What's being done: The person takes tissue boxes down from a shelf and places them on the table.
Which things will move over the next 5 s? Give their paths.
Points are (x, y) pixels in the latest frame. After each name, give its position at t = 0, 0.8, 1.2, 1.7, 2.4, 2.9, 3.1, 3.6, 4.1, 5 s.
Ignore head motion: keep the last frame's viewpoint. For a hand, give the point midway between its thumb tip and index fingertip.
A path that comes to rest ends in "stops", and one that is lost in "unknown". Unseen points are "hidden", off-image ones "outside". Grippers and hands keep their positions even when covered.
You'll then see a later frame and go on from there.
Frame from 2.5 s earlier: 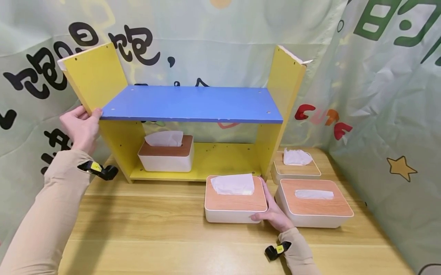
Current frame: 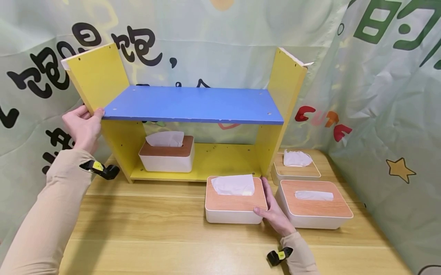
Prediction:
right hand: (262, 192) (266, 184) (268, 182) (260, 175) (233, 162) (215, 147) (210, 144) (199, 139) (195, 137) (192, 148)

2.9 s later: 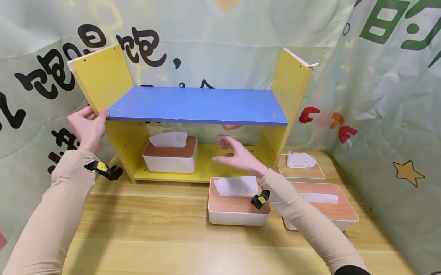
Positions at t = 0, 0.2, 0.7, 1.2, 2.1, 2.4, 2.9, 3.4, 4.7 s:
right hand: (218, 148) (213, 145) (202, 140) (198, 138) (195, 148) stops

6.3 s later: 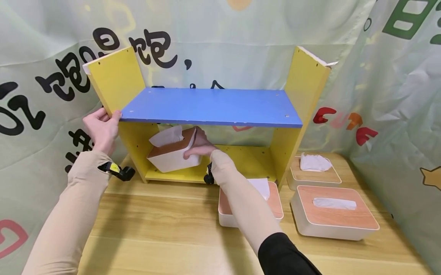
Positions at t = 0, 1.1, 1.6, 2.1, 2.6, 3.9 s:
white tissue box with wooden lid: (174, 151) (174, 152) (172, 154) (171, 160) (170, 172) (165, 199)
right hand: (193, 141) (192, 140) (195, 142) (197, 149) (196, 164) (190, 194)

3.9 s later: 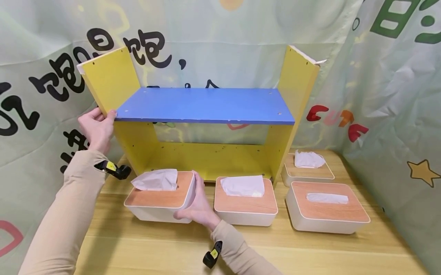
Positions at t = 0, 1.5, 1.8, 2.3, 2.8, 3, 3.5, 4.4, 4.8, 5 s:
white tissue box with wooden lid: (161, 197) (169, 198) stops
right hand: (186, 192) (198, 196) (198, 196) (195, 192) stops

